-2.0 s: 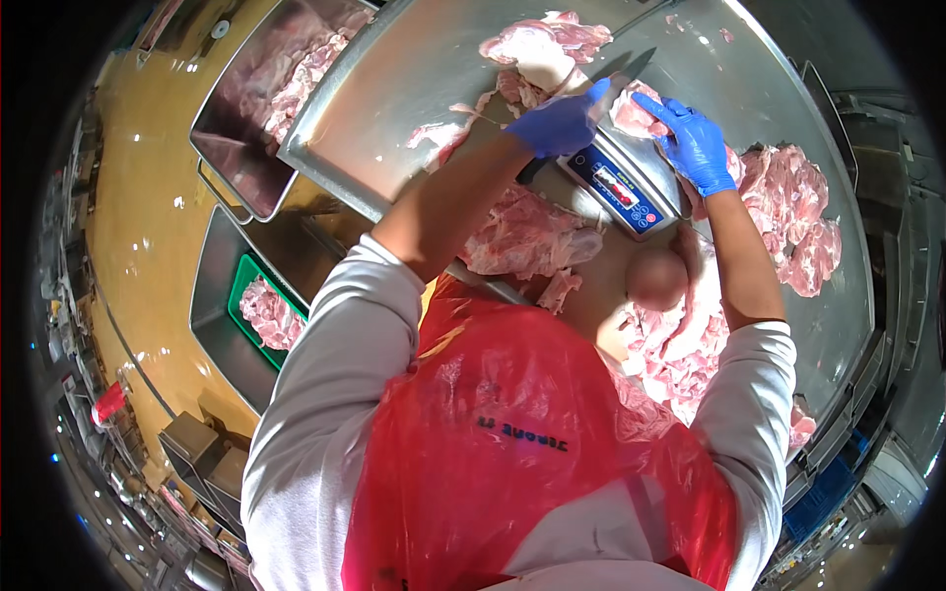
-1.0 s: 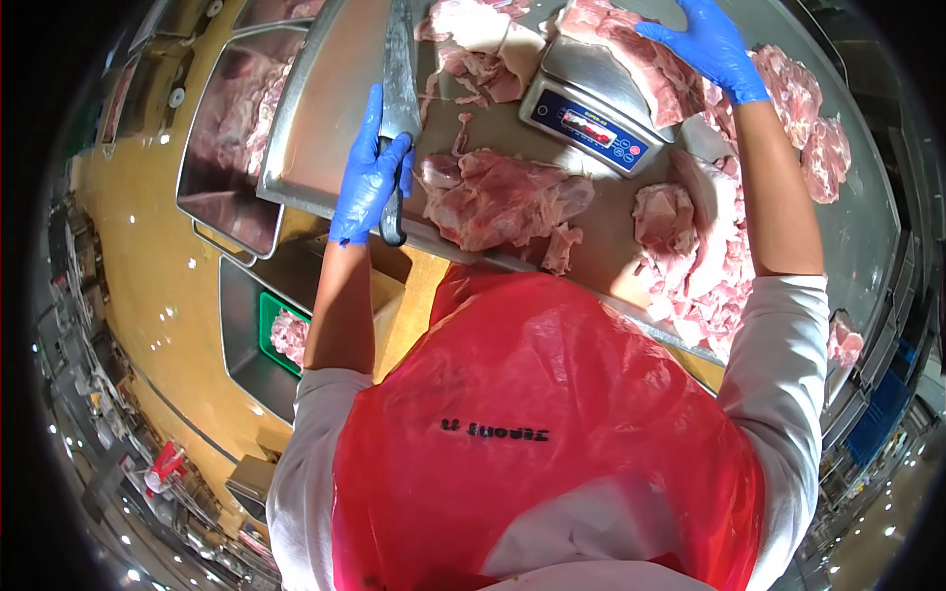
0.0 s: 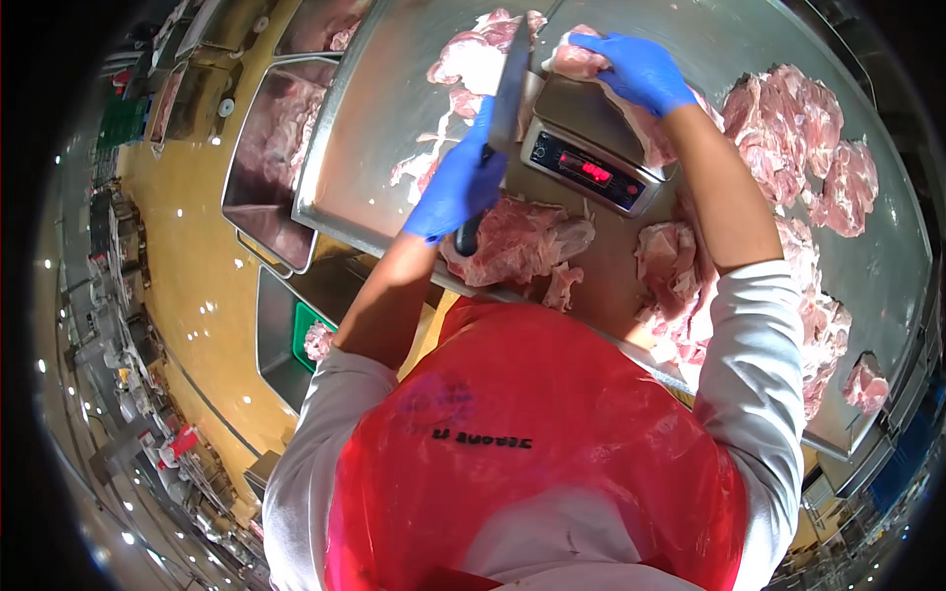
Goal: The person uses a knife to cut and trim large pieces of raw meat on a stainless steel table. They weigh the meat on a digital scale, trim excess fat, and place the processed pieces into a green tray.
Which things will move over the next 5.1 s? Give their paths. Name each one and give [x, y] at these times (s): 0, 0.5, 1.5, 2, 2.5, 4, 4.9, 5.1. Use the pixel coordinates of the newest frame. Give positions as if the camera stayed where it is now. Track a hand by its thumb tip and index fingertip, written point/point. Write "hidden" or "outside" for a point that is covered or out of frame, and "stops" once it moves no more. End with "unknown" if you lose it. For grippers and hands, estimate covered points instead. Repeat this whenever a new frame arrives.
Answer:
large knife with black handle: [503, 118] [576, 80] [535, 139] [364, 125] [437, 102] [519, 126] [365, 100] [481, 110]
long slab of raw meat: [628, 92] [643, 115] [637, 96] [641, 92] [643, 85] [642, 88] [644, 93] [636, 91]
left hand: [500, 158]/[488, 100] [580, 114]/[571, 58] [529, 164]/[519, 112] [378, 148]/[345, 95] [441, 130]/[426, 74] [524, 131]/[522, 85] [385, 126]/[347, 78] [470, 144]/[464, 85]
right hand: [595, 70]/[573, 39] [621, 83]/[612, 44] [617, 71]/[589, 32] [646, 57]/outside [608, 68]/[609, 29] [607, 76]/[605, 51] [656, 70]/[664, 13] [607, 82]/[607, 40]

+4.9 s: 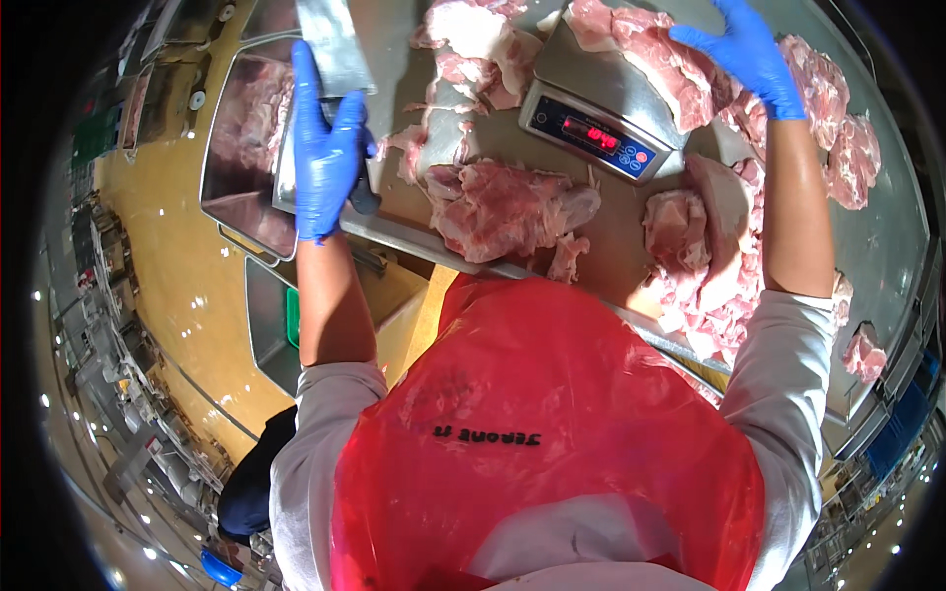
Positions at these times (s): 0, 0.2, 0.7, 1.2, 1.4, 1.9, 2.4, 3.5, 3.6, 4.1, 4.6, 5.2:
large knife with black handle: [341, 71] [477, 73] [549, 40] [560, 40] [557, 45] [524, 75] [377, 51] [555, 22] [573, 12] [557, 33] [513, 83] [383, 63]
left hand: [366, 98]/[319, 49] [465, 111]/[456, 46] [544, 82]/[550, 24] [554, 81]/[554, 24] [548, 89]/[549, 30] [520, 109]/[511, 49] [399, 60]/[343, 3] [518, 66]/[554, 19] [537, 50]/[565, 10] [533, 79]/[552, 30] [499, 115]/[508, 58] [397, 89]/[361, 31]
right hand: [672, 33]/outside [614, 42]/outside [597, 33]/[604, 1] [601, 29]/[607, 7] [593, 35]/[599, 15] [601, 22]/outside [671, 22]/outside [609, 34]/[612, 11] [612, 36]/[612, 11] [616, 38]/[610, 15] [626, 31]/[630, 3] [689, 23]/outside

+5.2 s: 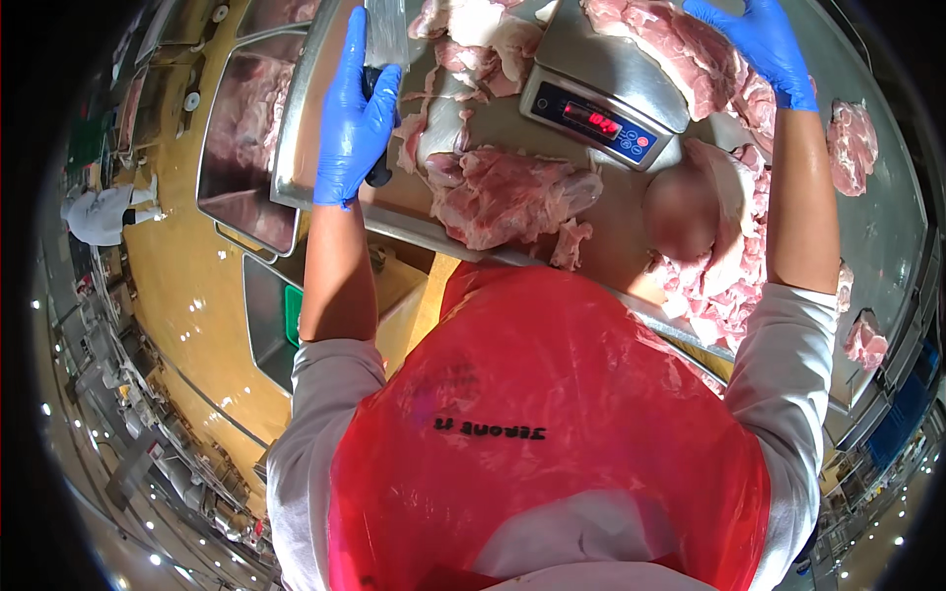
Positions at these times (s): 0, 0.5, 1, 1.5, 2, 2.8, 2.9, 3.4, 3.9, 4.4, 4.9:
large knife with black handle: [386, 47] [509, 45] [570, 19] [508, 94] [291, 119] [423, 302] [415, 309] [405, 333] [381, 317] [382, 231] [350, 170]
long slab of raw meat: [673, 47] [661, 34] [659, 42] [656, 34] [669, 46] [681, 28] [656, 14] [281, 388] [323, 330] stops
large chunk of raw meat: [510, 197] [510, 197] [510, 197] [510, 197] [510, 197] [510, 197] [510, 197] [510, 197] [510, 197] [489, 149] [519, 93]
left hand: [400, 73]/[364, 16] [493, 80]/[496, 28] [554, 61]/[565, 9] [487, 134]/[492, 78] [315, 146]/[250, 101] [457, 327]/[413, 303] [447, 335]/[409, 314] [430, 351]/[395, 338] [405, 341]/[374, 319] [414, 265]/[365, 234] [384, 202]/[341, 167]
right hand: [688, 9]/outside [618, 28]/outside [618, 41]/[616, 10] [614, 25]/outside [736, 33]/outside [692, 2]/[678, 2] outside [332, 346]/[312, 330] [535, 237]/[532, 196] [508, 134]/[488, 119] [528, 91]/[522, 67]

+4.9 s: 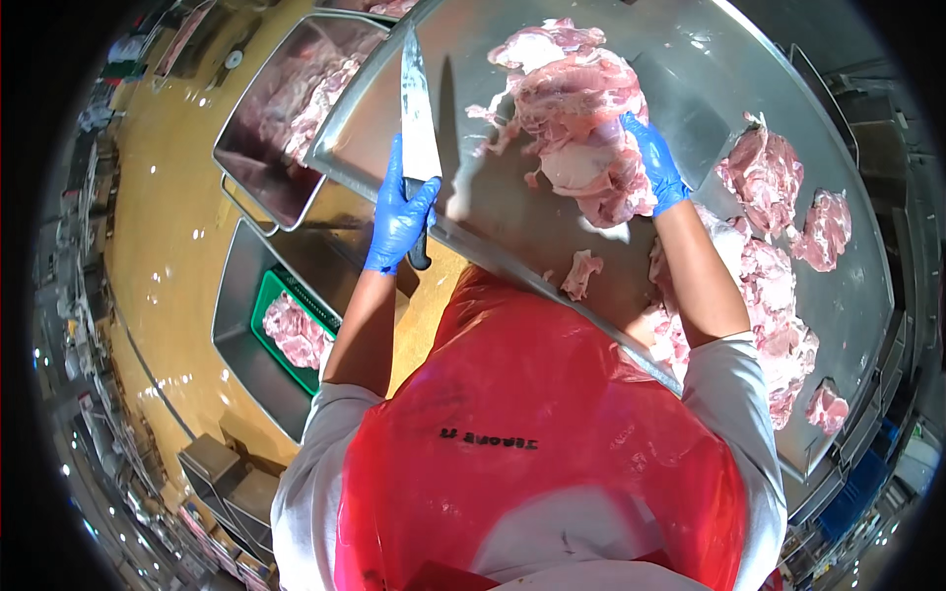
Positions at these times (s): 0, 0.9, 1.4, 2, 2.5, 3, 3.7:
large knife with black handle: [420, 145] [408, 85] [474, 151] [486, 154] [457, 174] [443, 172] [423, 88]
large chunk of raw meat: [585, 130] [480, 114] [460, 111] [467, 112] [471, 110] [471, 110] [458, 97]
small cut of raw meat: hidden hidden hidden [484, 169] [481, 145] [677, 170] hidden
left hand: [442, 184]/[410, 140] [420, 111]/[414, 104] [440, 194]/[458, 155] [442, 187]/[469, 155] [444, 189]/[470, 171] [402, 184]/[435, 158] [427, 120]/[432, 103]
right hand: [597, 129]/[591, 111] [524, 157]/[537, 130] [507, 162]/[518, 143] [490, 171]/[492, 162] [488, 153]/[487, 148] [678, 204]/[690, 197] [482, 97]/[463, 82]

